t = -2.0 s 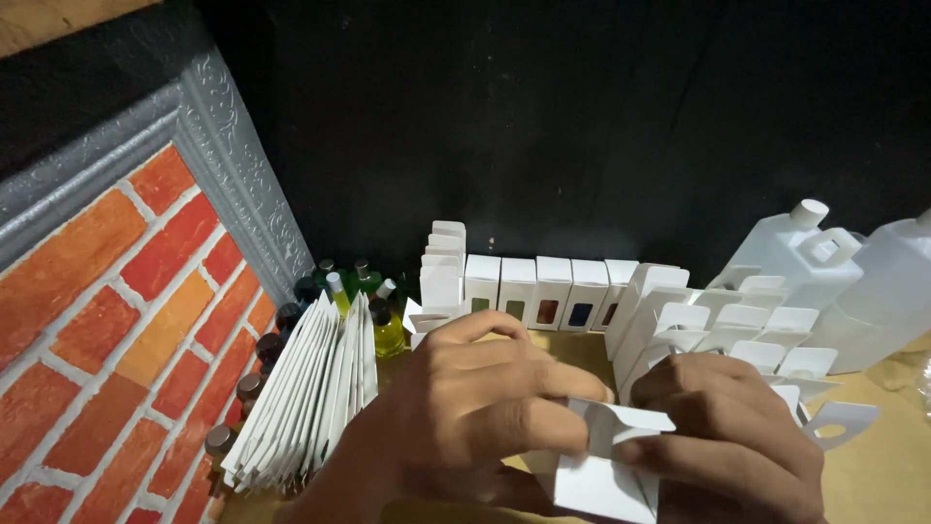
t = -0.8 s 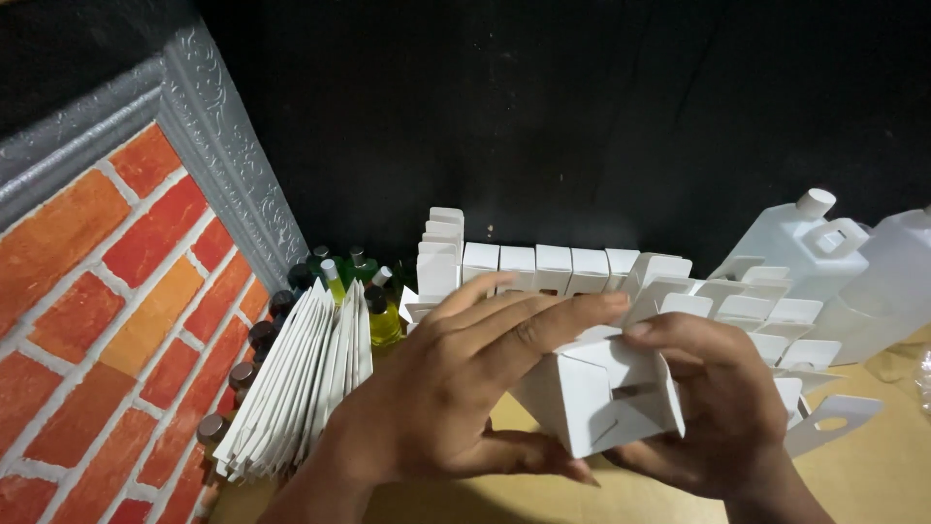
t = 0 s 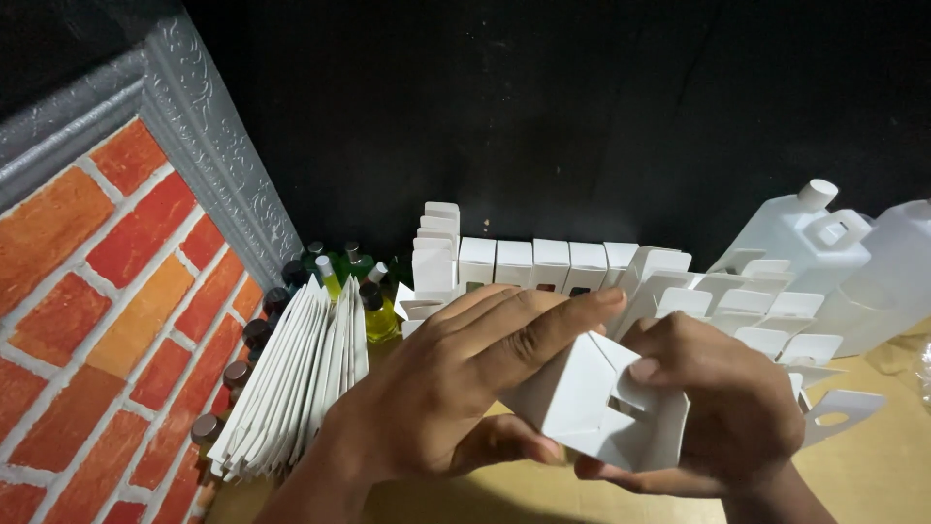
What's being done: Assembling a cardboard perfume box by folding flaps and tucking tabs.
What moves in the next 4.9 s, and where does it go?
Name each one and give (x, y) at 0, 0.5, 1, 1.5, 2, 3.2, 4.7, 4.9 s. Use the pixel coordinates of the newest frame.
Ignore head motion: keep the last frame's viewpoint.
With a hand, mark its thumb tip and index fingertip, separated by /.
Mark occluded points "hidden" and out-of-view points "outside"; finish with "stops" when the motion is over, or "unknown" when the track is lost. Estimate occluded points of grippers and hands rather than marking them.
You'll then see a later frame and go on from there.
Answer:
white cardboard perfume box with window: (594, 397) (588, 429) (575, 436) (565, 419) (572, 427) (557, 428) (548, 423) (549, 423)
left hand: (555, 458)/(606, 305) (535, 463)/(619, 347) (579, 515)/(624, 362) (576, 496)/(578, 334) (579, 497)/(603, 345) (560, 508)/(600, 379) (545, 475)/(596, 379) (540, 477)/(600, 380)
right hand: (609, 469)/(652, 367) (664, 505)/(630, 433) (600, 496)/(592, 427) (614, 504)/(606, 442) (627, 481)/(620, 406) (601, 493)/(588, 445) (571, 472)/(553, 448) (574, 491)/(574, 445)

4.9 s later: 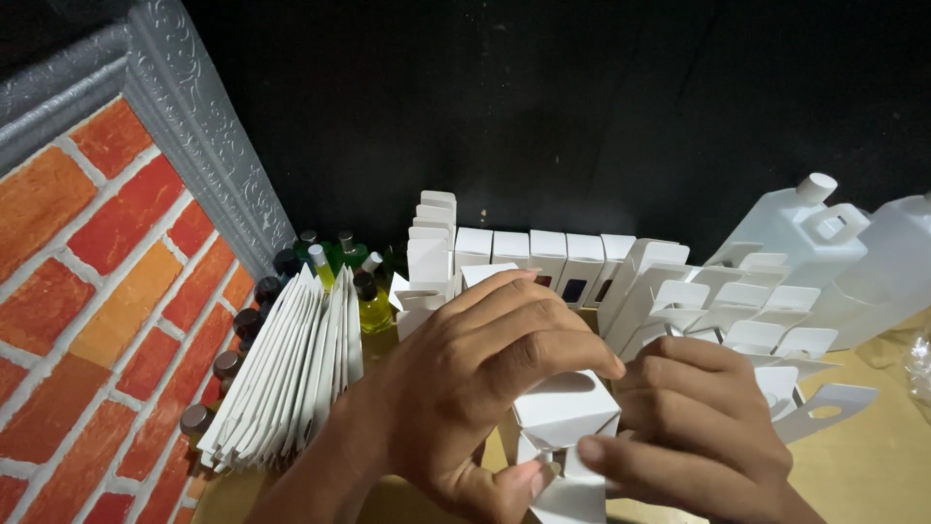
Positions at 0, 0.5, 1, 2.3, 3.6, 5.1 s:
white cardboard perfume box with window: (553, 415) (558, 417) (555, 416) (556, 424) (550, 404) (546, 388)
left hand: (545, 470)/(606, 372) (558, 477)/(599, 357) (553, 469)/(610, 363) (549, 443)/(615, 383) (536, 428)/(601, 364) (541, 405)/(595, 342)
right hand: (577, 483)/(577, 437) (571, 457)/(579, 410) (591, 468)/(571, 430) (595, 488)/(560, 435) (545, 456)/(575, 412) (537, 458)/(556, 414)

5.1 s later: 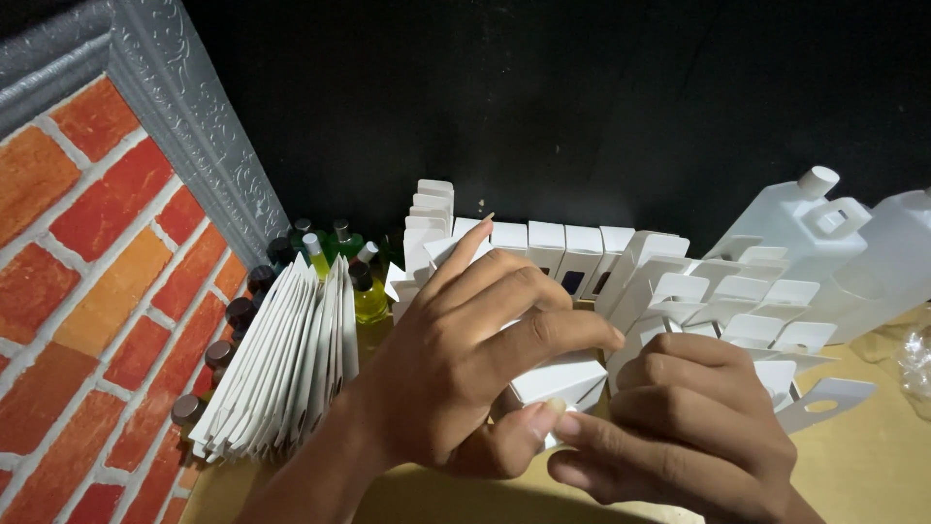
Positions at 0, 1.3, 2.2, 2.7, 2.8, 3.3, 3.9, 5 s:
white cardboard perfume box with window: (550, 383) (550, 403) (549, 412) (537, 421) (537, 419) (541, 415) (553, 427) (550, 416)
left hand: (545, 400)/(601, 337) (577, 464)/(614, 344) (576, 521)/(611, 327) (585, 510)/(620, 327) (591, 503)/(621, 324) (585, 489)/(625, 313) outside/(641, 335) (557, 513)/(606, 313)
right hand: (539, 453)/(559, 410) (578, 449)/(635, 404) (593, 441)/(576, 368) (560, 422)/(587, 382) (554, 412)/(589, 373) (554, 400)/(589, 380) (562, 409)/(598, 393) (607, 470)/(604, 379)

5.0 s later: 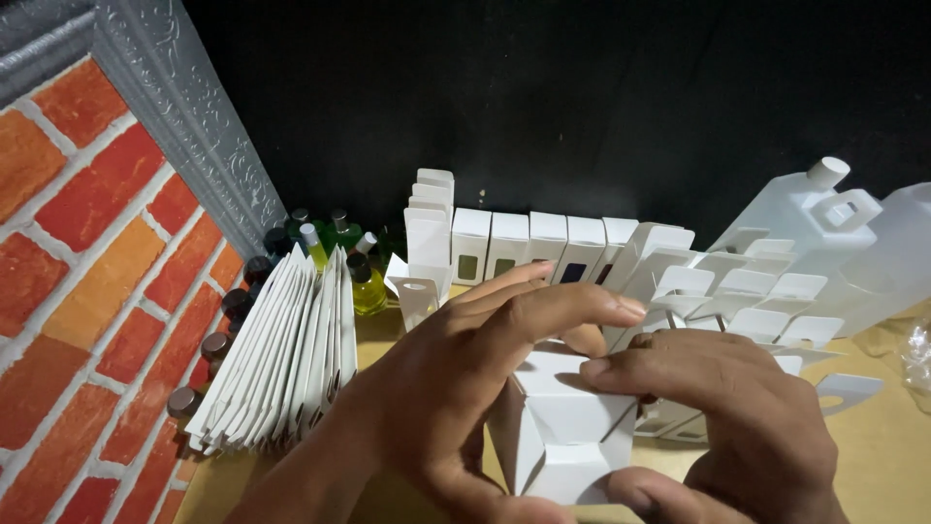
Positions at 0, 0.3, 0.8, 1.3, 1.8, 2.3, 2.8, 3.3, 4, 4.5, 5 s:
white cardboard perfume box with window: (556, 419) (561, 428) (549, 401) (572, 443) (580, 440) (594, 442) (588, 418) (638, 380) (564, 312) (722, 306) (646, 317)
left hand: (564, 522)/(616, 313) (551, 522)/(619, 316) (554, 477)/(611, 281) outside/(660, 325) outside/(673, 344) (614, 499)/(658, 370) (575, 463)/(633, 325) (606, 454)/(624, 283) (535, 286)/(495, 193) (539, 283)/(550, 245) (604, 381)/(603, 243)
right hand: (615, 475)/(612, 379) (631, 489)/(635, 370) (591, 500)/(613, 401) (616, 447)/(636, 385) (623, 477)/(629, 427) (644, 518)/(648, 458) (653, 459)/(643, 354) (722, 461)/(720, 291) (569, 367)/(581, 321) (691, 353)/(790, 284) (649, 378)/(659, 294)

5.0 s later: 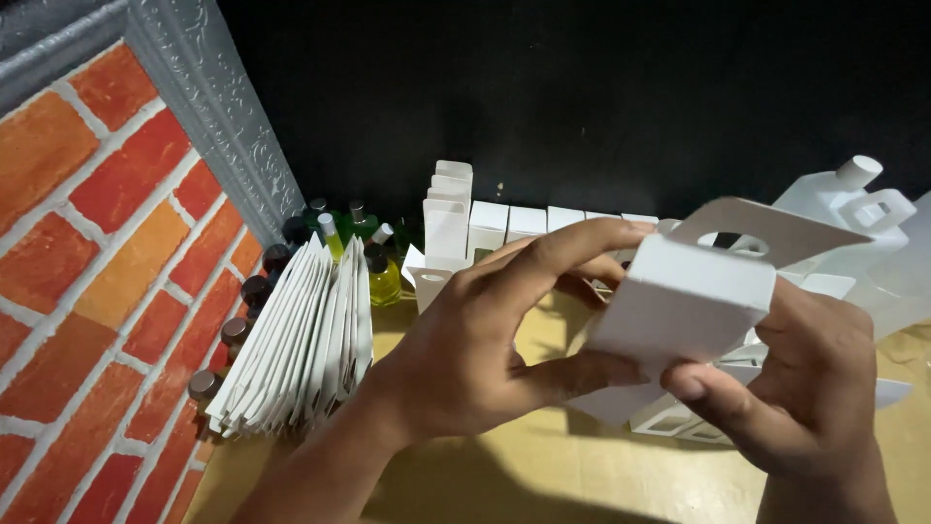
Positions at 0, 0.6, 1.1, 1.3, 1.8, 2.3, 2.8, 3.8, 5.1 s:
white cardboard perfume box with window: (676, 313) (644, 353) (643, 346) (640, 343) (605, 311) (593, 305) (638, 310) (636, 318) (612, 278)
left hand: (634, 375)/(639, 236) (633, 412)/(617, 368) (636, 381)/(612, 386) (648, 387)/(622, 370) (625, 375)/(620, 322) (603, 377)/(609, 266) (600, 398)/(621, 247) (623, 392)/(657, 278) (585, 354)/(523, 259)
right hand: (676, 375)/(687, 292) (686, 365)/(692, 254) (722, 376)/(668, 278) (777, 422)/(743, 318) (772, 439)/(769, 429) (614, 427)/(692, 282) (642, 395)/(710, 219) (649, 387)/(782, 198) (637, 348)/(692, 266)

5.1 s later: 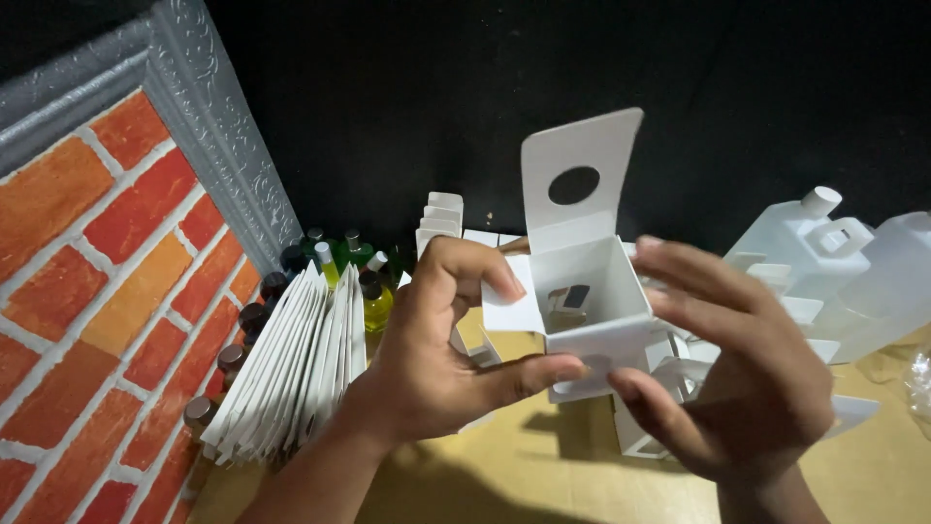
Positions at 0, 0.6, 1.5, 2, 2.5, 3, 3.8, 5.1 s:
white cardboard perfume box with window: (585, 303) (617, 325) (625, 338) (631, 351) (627, 349) (618, 357) (603, 300) (578, 350)
left hand: (560, 374)/(503, 287) (584, 386)/(573, 308) (591, 387)/(598, 303) (581, 393)/(591, 328) (569, 384)/(585, 280) (567, 379)/(590, 263) (587, 394)/(576, 224) (556, 375)/(574, 228)
right hand: (612, 369)/(658, 291) (639, 372)/(714, 263) (611, 404)/(660, 307) (619, 411)/(656, 307) (611, 407)/(650, 285) (618, 418)/(664, 305) (577, 364)/(643, 292) (587, 434)/(628, 289)

